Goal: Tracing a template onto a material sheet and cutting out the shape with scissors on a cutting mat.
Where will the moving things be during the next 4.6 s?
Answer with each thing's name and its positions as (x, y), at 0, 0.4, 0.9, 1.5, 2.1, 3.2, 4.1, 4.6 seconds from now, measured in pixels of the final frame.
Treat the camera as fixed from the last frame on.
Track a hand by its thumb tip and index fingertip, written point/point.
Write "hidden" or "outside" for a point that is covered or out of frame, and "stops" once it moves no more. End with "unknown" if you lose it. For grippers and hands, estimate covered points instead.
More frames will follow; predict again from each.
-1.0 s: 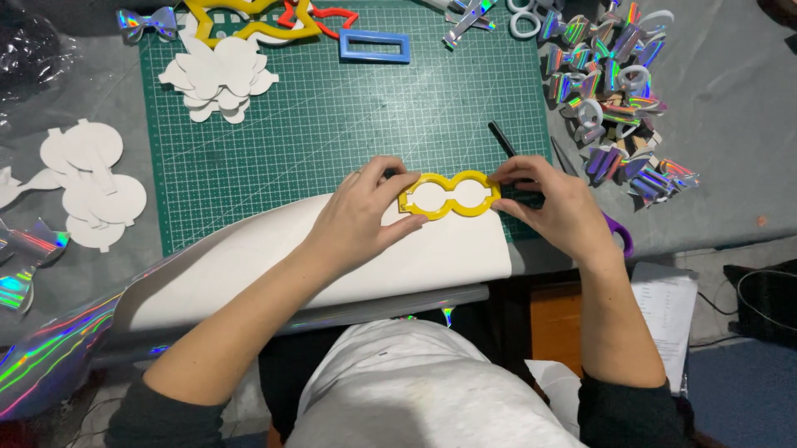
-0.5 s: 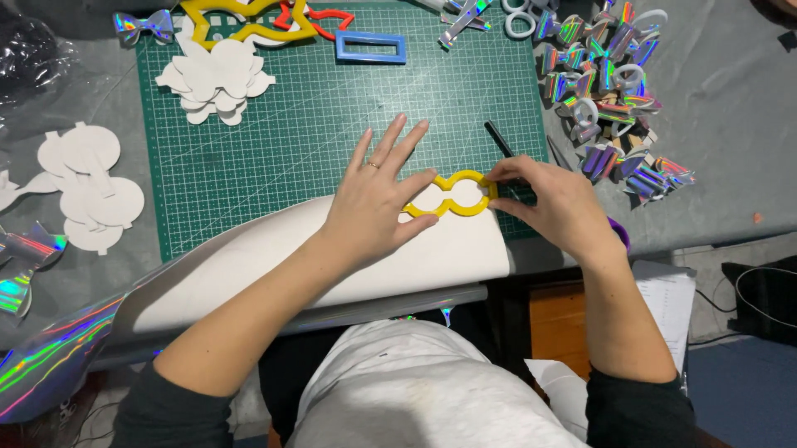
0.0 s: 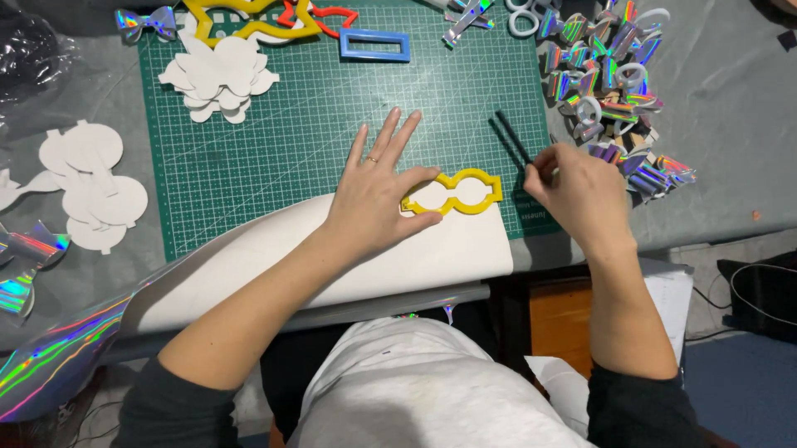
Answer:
black pencil: (528, 159) (517, 176) (504, 197) (498, 197) (508, 182) (523, 131) (504, 178) (519, 193)
right hand: (529, 171)/(545, 165) (483, 186)/(495, 173) (459, 191)/(488, 187) (448, 190)/(475, 186) (465, 186)/(489, 179) (483, 156)/(503, 145) (446, 184)/(468, 179) (460, 183)/(483, 180)

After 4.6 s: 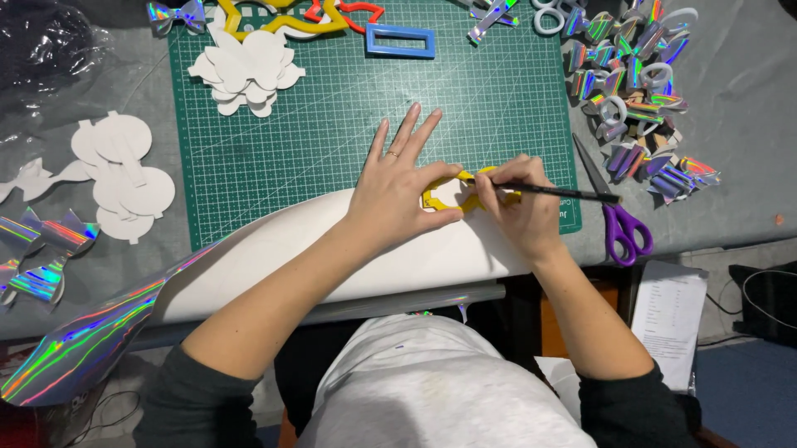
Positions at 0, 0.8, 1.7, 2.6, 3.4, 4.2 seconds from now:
black pencil: (539, 189) (571, 176) (599, 192) (572, 187) (577, 124) (551, 203)
right hand: (478, 178)/(503, 176) (506, 173)/(530, 173) (533, 175)/(557, 179) (507, 182)/(529, 181) (524, 164)/(544, 157) (517, 205)/(512, 172)

